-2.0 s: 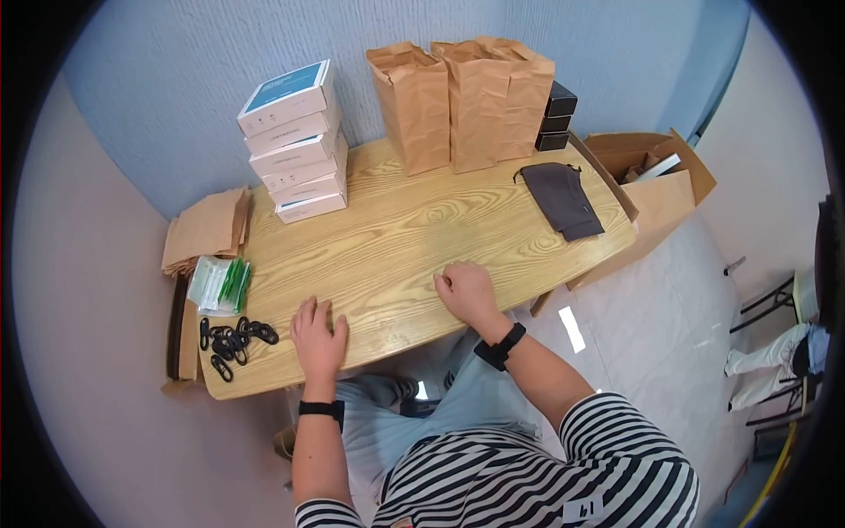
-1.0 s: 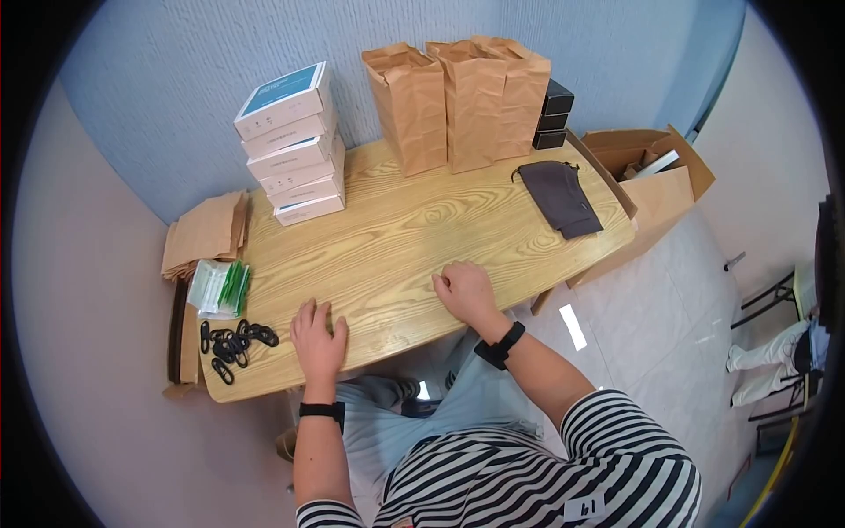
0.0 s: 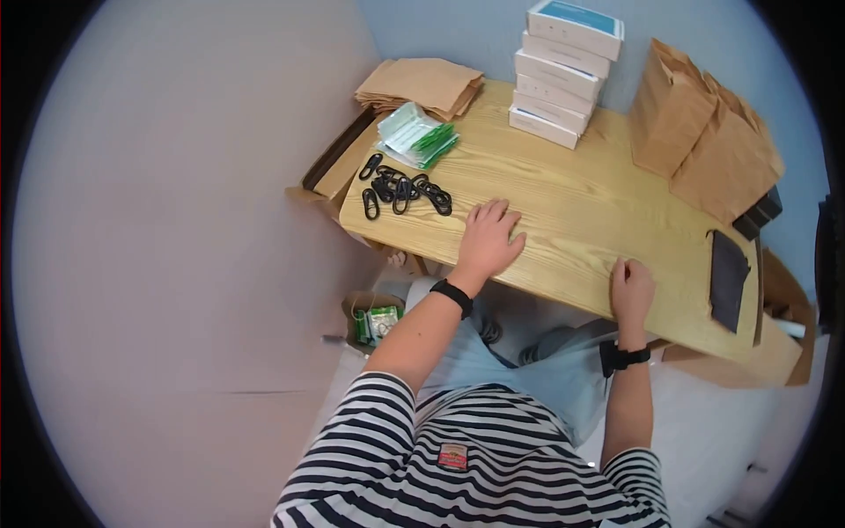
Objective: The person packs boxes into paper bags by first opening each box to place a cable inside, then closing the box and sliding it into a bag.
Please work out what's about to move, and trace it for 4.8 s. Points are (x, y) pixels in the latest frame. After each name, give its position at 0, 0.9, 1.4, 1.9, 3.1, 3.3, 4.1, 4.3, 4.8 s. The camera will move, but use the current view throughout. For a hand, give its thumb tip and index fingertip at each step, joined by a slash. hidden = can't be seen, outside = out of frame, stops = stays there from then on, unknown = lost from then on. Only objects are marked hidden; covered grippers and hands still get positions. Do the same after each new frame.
stack of green and clear plastic pouches: (417, 136) (417, 136) (417, 136) (417, 136) (435, 128) (473, 137) (584, 204) (575, 219) (582, 231)
coiled black cable: (441, 202) (452, 198) (458, 197) hidden (450, 199) stops
left hand: (520, 233)/(515, 213) (471, 220)/(454, 208) (446, 203)/(439, 199) (478, 209)/(470, 190) (448, 148)/(447, 149) (488, 165)/(487, 165) (548, 243)/(527, 203) (558, 250)/(528, 188) (563, 251)/(542, 190)

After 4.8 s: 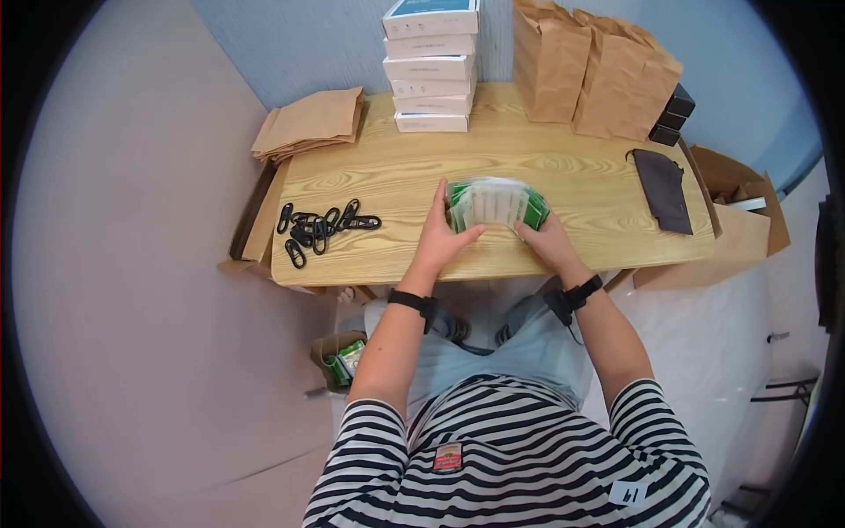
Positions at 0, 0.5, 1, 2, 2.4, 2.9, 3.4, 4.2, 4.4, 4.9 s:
stack of green and clear plastic pouches: (496, 203) (499, 211) (428, 174) (317, 171) stops
left hand: (483, 229)/(444, 180) (479, 223)/(472, 215) (409, 197)/(399, 196) (293, 168)/(274, 166) (277, 175)/(264, 179) (309, 210)/(292, 207) (450, 204)/(431, 178) (429, 224)/(422, 237) stops
right hand: (515, 222)/(518, 199) (514, 223)/(525, 208) (516, 223)/(518, 209) (513, 228)/(513, 212) (511, 226)/(511, 218) (513, 226)/(513, 223) stops

